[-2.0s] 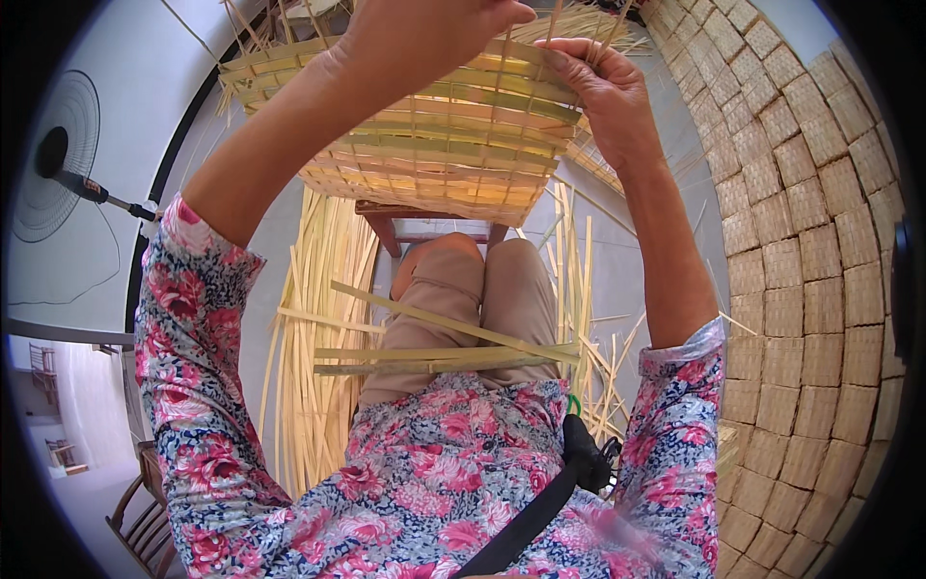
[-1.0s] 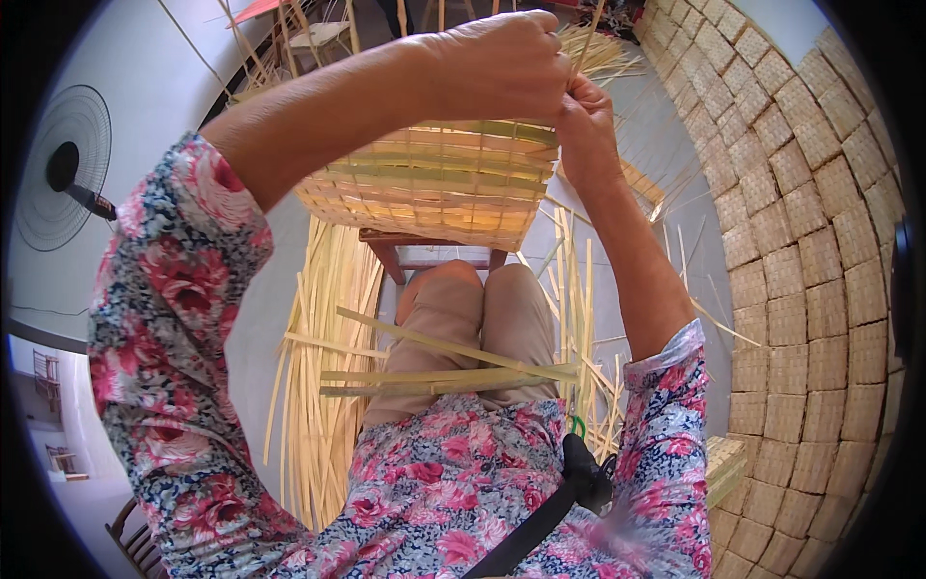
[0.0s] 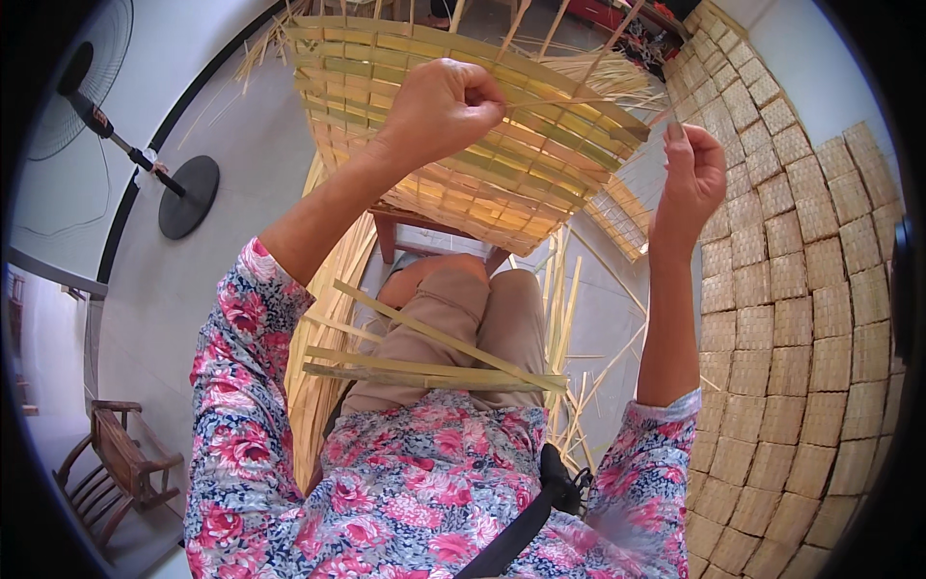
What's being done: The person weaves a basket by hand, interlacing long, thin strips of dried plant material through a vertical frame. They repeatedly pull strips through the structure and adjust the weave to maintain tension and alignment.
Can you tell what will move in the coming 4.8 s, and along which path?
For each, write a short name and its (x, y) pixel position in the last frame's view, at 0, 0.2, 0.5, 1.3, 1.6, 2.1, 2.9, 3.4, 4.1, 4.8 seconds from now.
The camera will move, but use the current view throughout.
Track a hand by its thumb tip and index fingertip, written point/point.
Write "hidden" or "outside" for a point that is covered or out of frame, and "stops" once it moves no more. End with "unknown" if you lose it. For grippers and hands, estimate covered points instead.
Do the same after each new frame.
thin bamboo strip: (543, 103) (521, 102) (515, 110) (520, 126) (526, 116) (552, 70) (554, 80) (558, 61) (543, 55) (582, 130)
left hand: (496, 106)/(492, 102) (487, 108)/(487, 107) (486, 115)/(489, 111) (487, 128)/(509, 119) (482, 117)/(496, 108) (522, 66)/(518, 62) (546, 75)/(541, 71) (554, 75)/(538, 69) (536, 60)/(531, 61) (560, 125)/(583, 111)
right hand: (662, 126)/(665, 119) (563, 103)/(559, 96) (540, 110)/(538, 103) (543, 127)/(547, 122) (558, 124)/(566, 121) (562, 104)/(569, 105) (562, 95)/(559, 86) (584, 78)/(565, 60) (580, 79)/(585, 80) (584, 139)/(574, 141)

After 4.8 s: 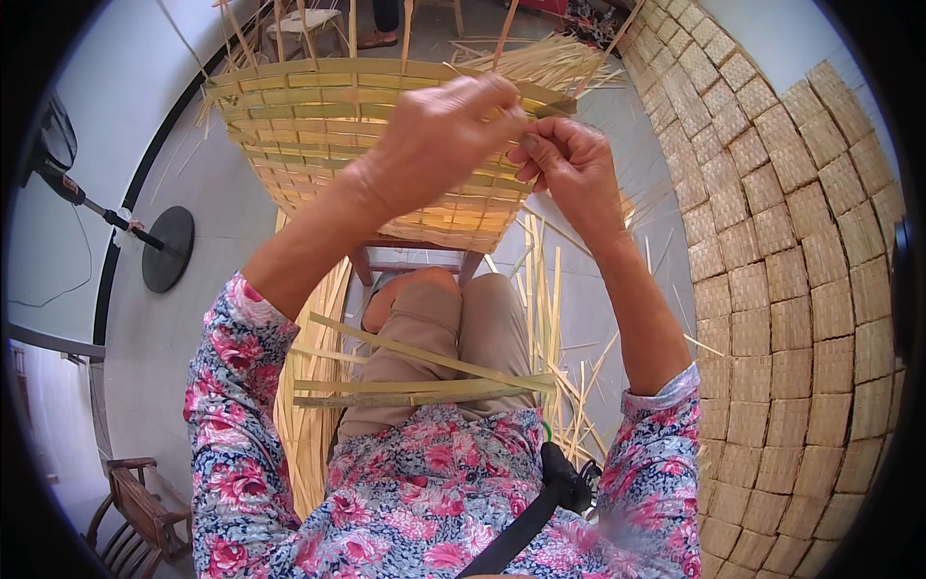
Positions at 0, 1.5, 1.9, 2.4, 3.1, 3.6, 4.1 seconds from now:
thin bamboo strip: (521, 127) (528, 147) (481, 139) (510, 108) (478, 108) (477, 109) (490, 121)
left hand: (495, 127)/(516, 108) (506, 131)/(509, 124) (527, 80)/(525, 76) (491, 113)/(496, 97) (462, 113)/(456, 97) (456, 114)/(446, 104) (454, 121)/(459, 112)
right hand: (526, 136)/(517, 139) (543, 165)/(521, 149) (465, 219)/(447, 204) (545, 113)/(541, 103) (521, 108)/(503, 115) (526, 117)/(506, 123) (521, 131)/(504, 135)

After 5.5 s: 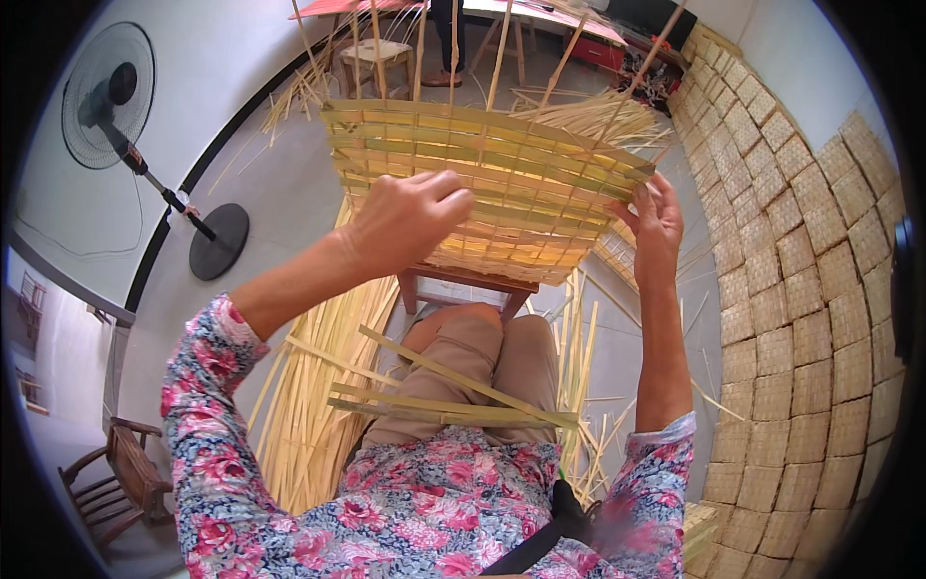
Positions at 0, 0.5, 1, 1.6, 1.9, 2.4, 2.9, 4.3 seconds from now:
woven bamboo basket: (485, 188) (483, 198) (474, 196) (470, 196) (474, 202) (479, 203) (475, 195) (451, 193)
left hand: (459, 214)/(466, 193) (490, 110)/(515, 110) (496, 122)/(494, 113) (491, 117)/(490, 108) (494, 119)/(490, 109) (475, 132)/(487, 116) (447, 154)/(463, 137) (405, 165)/(404, 163)
right hand: (646, 182)/(638, 177) (503, 120)/(490, 127) (505, 118)/(492, 123) (501, 124)/(488, 115) (499, 117)/(485, 119) (496, 119)/(485, 124) (500, 113)/(492, 122) (434, 143)/(438, 138)

